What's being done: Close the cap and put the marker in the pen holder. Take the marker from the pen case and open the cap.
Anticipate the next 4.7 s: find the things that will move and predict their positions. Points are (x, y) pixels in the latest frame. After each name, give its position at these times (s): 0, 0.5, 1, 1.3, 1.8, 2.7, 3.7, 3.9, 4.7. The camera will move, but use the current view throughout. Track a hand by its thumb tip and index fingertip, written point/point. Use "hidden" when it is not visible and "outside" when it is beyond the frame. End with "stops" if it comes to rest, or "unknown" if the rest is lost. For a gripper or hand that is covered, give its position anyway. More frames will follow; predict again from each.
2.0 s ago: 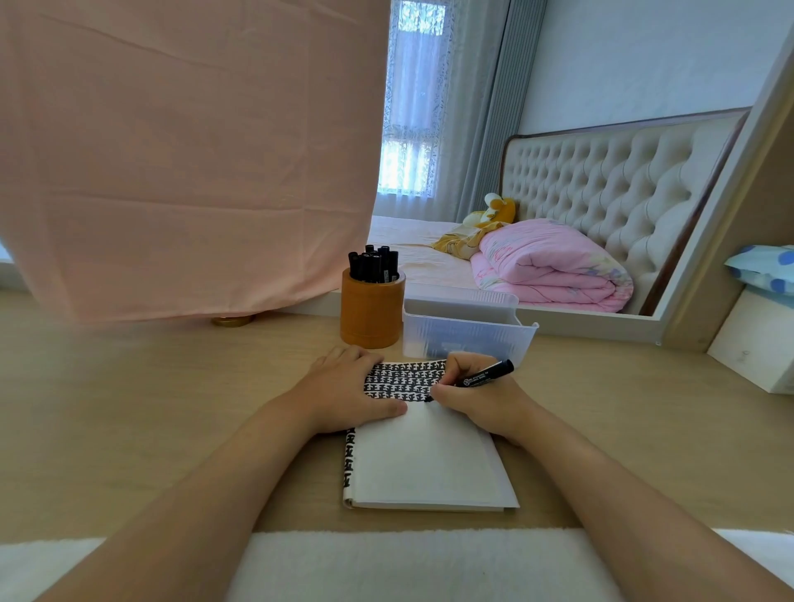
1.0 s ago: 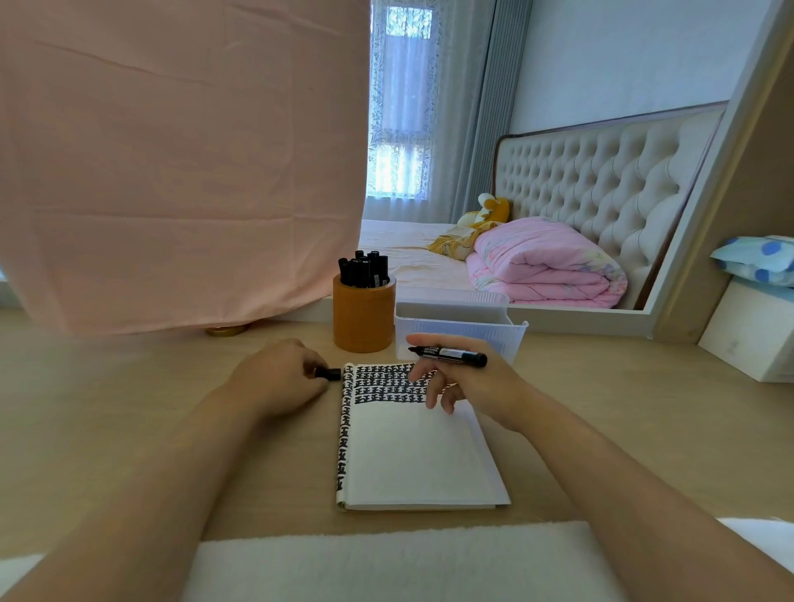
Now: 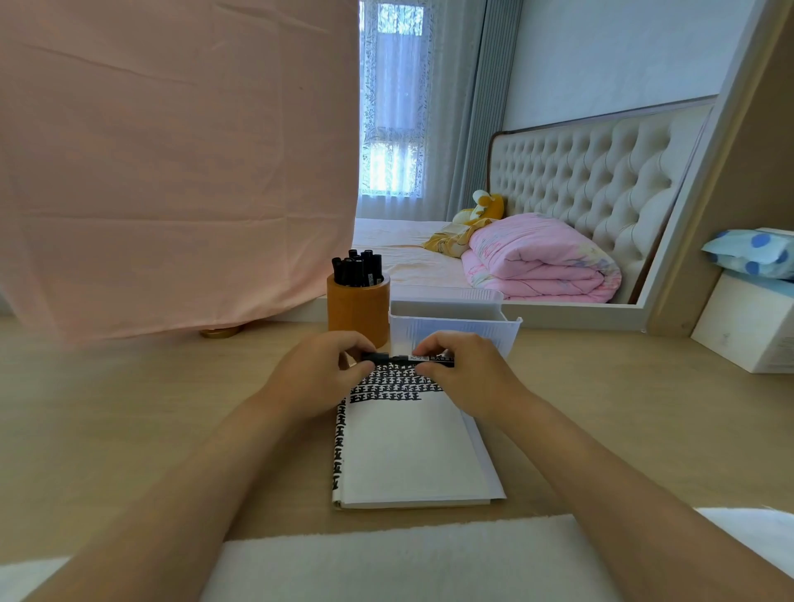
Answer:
black marker: (419, 361) (411, 364) (408, 369) (412, 353) (392, 243) hidden hidden hidden hidden
black marker cap: (376, 359) (387, 364) (386, 369) (392, 344) (404, 217) hidden hidden hidden hidden
black marker: hidden hidden hidden hidden (443, 318) (443, 318) (430, 289) (432, 283) (425, 339)
black marker cap: hidden hidden hidden hidden (423, 320) (423, 320) (427, 286) (410, 290) (400, 338)
left hand: (374, 362)/(383, 352) (383, 363)/(393, 371) (385, 368)/(394, 356) (360, 320)/(366, 301) (367, 264)/(337, 240) (377, 270)/(369, 238) (376, 287)/(353, 239) (381, 260)/(366, 217) (416, 344)/(416, 331)
right hand: (416, 362)/(411, 352) (406, 366)/(396, 360) (405, 369)/(397, 360) (410, 352)/(401, 349) (391, 235)/(392, 231) (414, 272)/(397, 263) (426, 294)/(424, 290) (447, 291)/(442, 281) (424, 342)/(413, 337)

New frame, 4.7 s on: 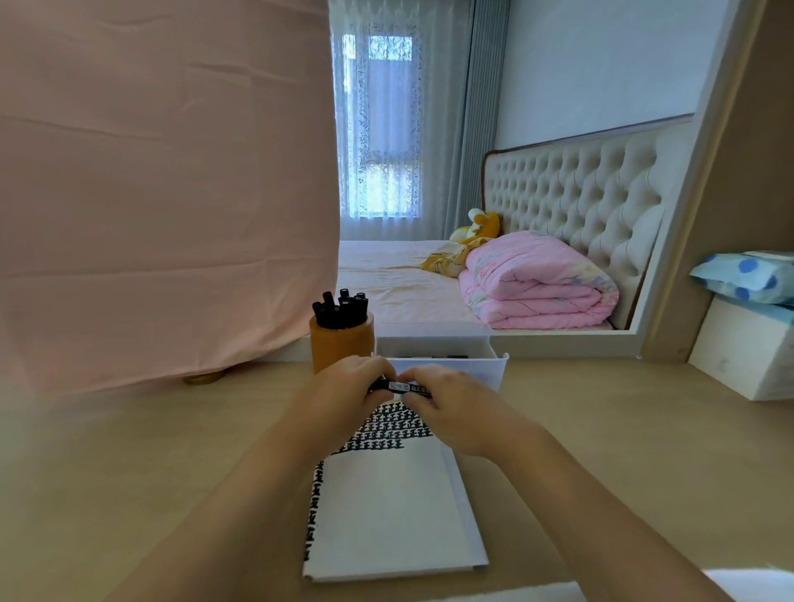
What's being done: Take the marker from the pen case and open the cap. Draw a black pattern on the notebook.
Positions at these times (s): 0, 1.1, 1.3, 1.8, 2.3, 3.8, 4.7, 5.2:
black marker: (402, 387) (405, 396) (409, 380) (438, 388) (447, 415) (445, 422) (424, 391) (393, 397)
black marker cap: (378, 385) (304, 406) (299, 413) hidden hidden hidden hidden (300, 396)
left hand: (394, 391)/(395, 377) (311, 407)/(320, 394) (312, 413)/(310, 406) (376, 434)/(364, 385) (378, 458)/(363, 397) (377, 459)/(363, 399) (314, 396)/(330, 372) (303, 400)/(314, 389)
right hand: (402, 390)/(392, 383) (414, 396)/(397, 390) (422, 386)/(394, 373) (422, 378)/(413, 385) (409, 428)/(421, 433) (403, 435)/(414, 439) (414, 396)/(388, 381) (404, 402)/(401, 391)

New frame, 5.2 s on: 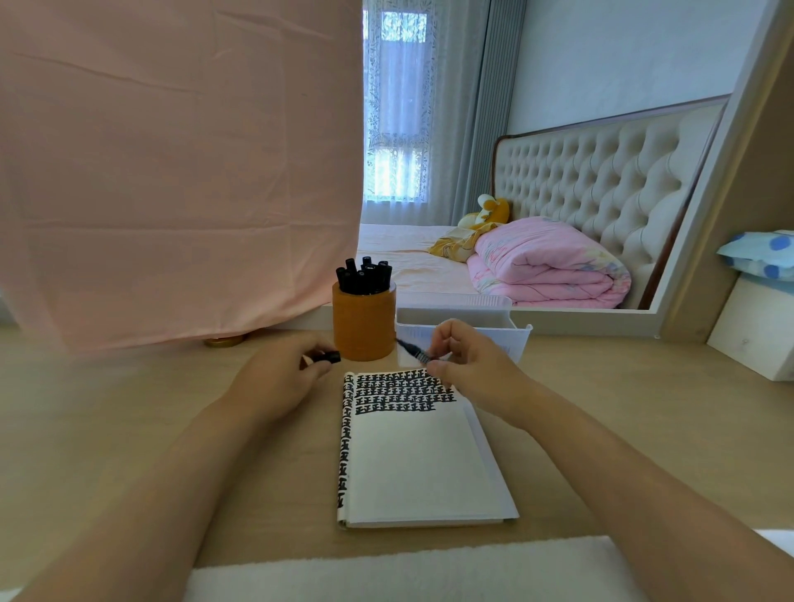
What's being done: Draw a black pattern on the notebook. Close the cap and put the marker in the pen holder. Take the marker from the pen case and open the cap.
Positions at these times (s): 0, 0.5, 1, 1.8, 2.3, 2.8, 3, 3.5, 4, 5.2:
black marker: (423, 357) (422, 364) (413, 371) (407, 366) (428, 252) (392, 241) (392, 252) (381, 265) hidden hidden
black marker cap: (326, 357) (367, 363) (383, 370) (386, 347) (447, 229) (397, 217) (400, 232) (382, 254) hidden hidden
black marker: hidden hidden hidden hidden (441, 327) (441, 327) (441, 327) (441, 327) hidden (426, 320)
left hand: (329, 362)/(339, 351) (370, 369)/(379, 356) (387, 368)/(397, 376) (397, 351)/(403, 334) (358, 272)/(341, 240) (358, 282)/(358, 249) (353, 278)/(349, 248) (376, 272)/(355, 245) (376, 273)/(356, 245) (389, 301)/(349, 242)
right hand: (431, 365)/(429, 353) (423, 361)/(413, 357) (418, 373)/(406, 354) (408, 368)/(402, 376) (429, 249)/(425, 242) (391, 239)/(387, 232) (391, 253)/(391, 242) (383, 250)/(377, 243) (388, 267)/(369, 255) (426, 323)/(426, 324)

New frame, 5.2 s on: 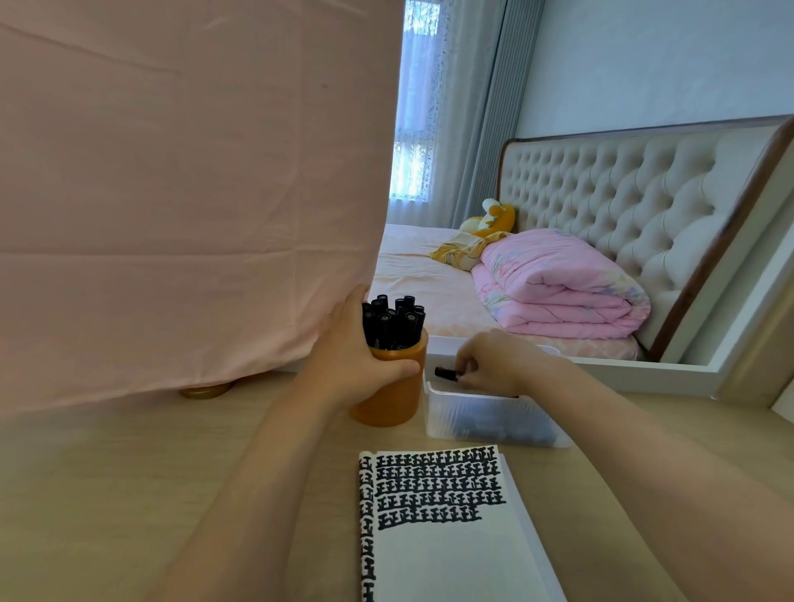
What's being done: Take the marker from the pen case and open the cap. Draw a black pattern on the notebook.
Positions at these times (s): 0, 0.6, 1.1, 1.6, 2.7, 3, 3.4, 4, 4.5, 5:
black marker: (459, 377) (508, 388) (482, 461) (482, 472) (569, 461) (557, 481) (556, 498) (554, 509) (556, 504) (563, 511)
black marker cap: (444, 374) (461, 383) (448, 454) hidden hidden (350, 478) stops
left hand: (422, 363)/(372, 279) (472, 378)/(482, 344) (464, 461)/(465, 442) (459, 455)/(457, 487) (441, 481)/(447, 468) (512, 592)/(495, 545) outside/(499, 544) (505, 596)/(499, 540) stops
right hand: (458, 378)/(456, 377) (526, 397)/(522, 391) (481, 455)/(464, 447) (482, 463)/(476, 449) (519, 456)/(517, 465) (508, 487)/(508, 484) (496, 499)/(522, 511) (495, 503)/(524, 516) (494, 501)/(517, 514) (502, 520)/(521, 522)

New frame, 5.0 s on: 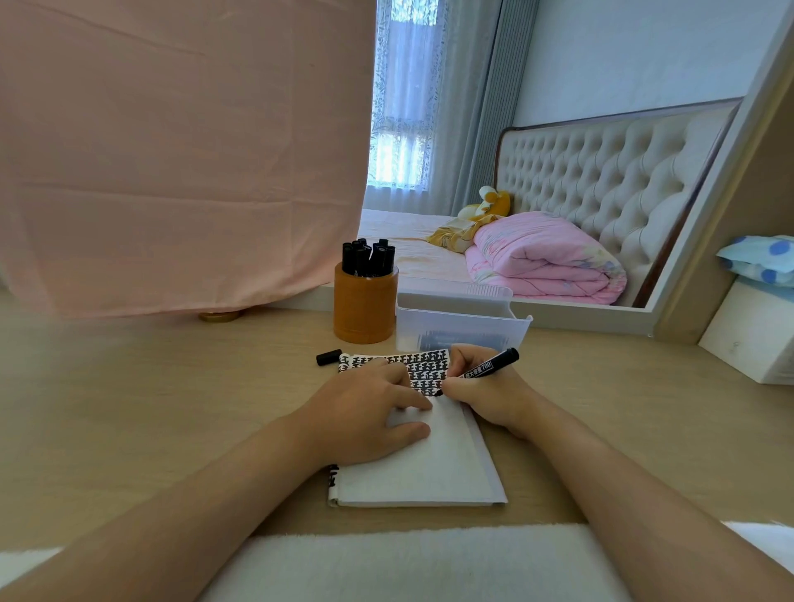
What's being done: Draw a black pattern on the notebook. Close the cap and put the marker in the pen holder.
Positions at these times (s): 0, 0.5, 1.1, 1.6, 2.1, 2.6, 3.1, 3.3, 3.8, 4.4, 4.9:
black marker: (480, 371) (485, 343) (445, 352) (421, 349) (406, 363) (398, 363) (434, 293) (431, 242) (391, 248) (391, 261) (391, 261)
black marker cap: (329, 357) (329, 357) (327, 358) (369, 346) (375, 362) (378, 357) (444, 262) (454, 221) (398, 231) (395, 256) (395, 256)
left hand: (433, 422)/(437, 396) (415, 381)/(423, 366) (332, 355)/(333, 342) (367, 345)/(379, 336) (379, 360)/(392, 355) (385, 358)/(395, 352) (354, 270)/(345, 239) (362, 250)/(335, 222) (360, 262)/(357, 228) (379, 275)/(363, 233) (400, 254)/(400, 232)
right hand: (441, 387)/(454, 387) (448, 339)/(451, 347) (439, 339)/(417, 341) (421, 346)/(411, 338) (409, 363)/(399, 350) (401, 364)/(388, 370) (434, 283)/(432, 280) (437, 236)/(439, 229) (388, 250)/(388, 238) (417, 265)/(403, 217) (435, 317)/(430, 322)

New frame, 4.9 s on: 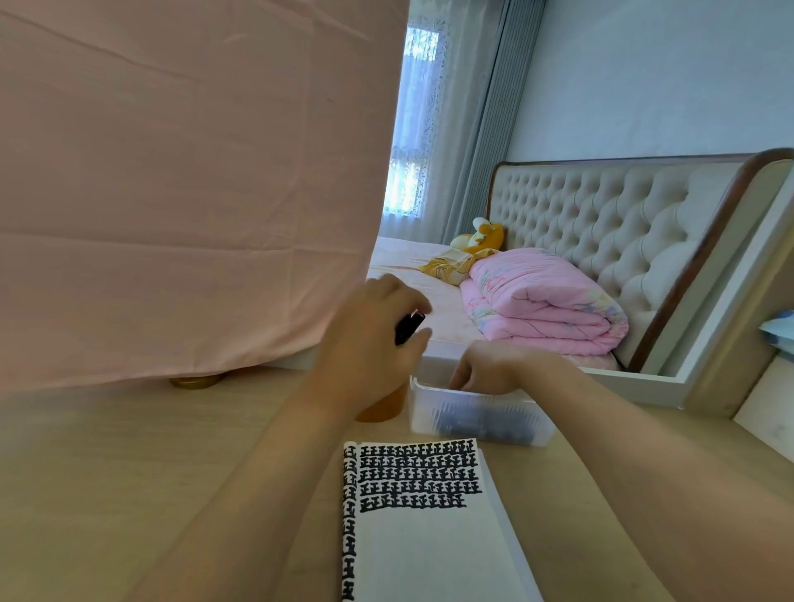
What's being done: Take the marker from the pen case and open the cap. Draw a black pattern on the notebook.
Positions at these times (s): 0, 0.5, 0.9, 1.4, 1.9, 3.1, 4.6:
black marker: hidden (475, 381) (493, 378) (526, 385) (514, 402) (474, 434) (527, 468)
black marker cap: hidden hidden hidden (564, 374) (501, 391) (377, 442) (382, 463)
left hand: (428, 329)/(428, 302) (458, 392)/(477, 379) (476, 388)/(484, 360) (492, 406)/(487, 389) (490, 402)/(503, 369) (384, 437)/(395, 421) (504, 579)/(496, 518)
right hand: (455, 390)/(447, 393) (462, 372)/(451, 372) (495, 385)/(472, 376) (534, 392)/(530, 381) (513, 394)/(486, 384) (478, 436)/(453, 437) (476, 475)/(500, 490)

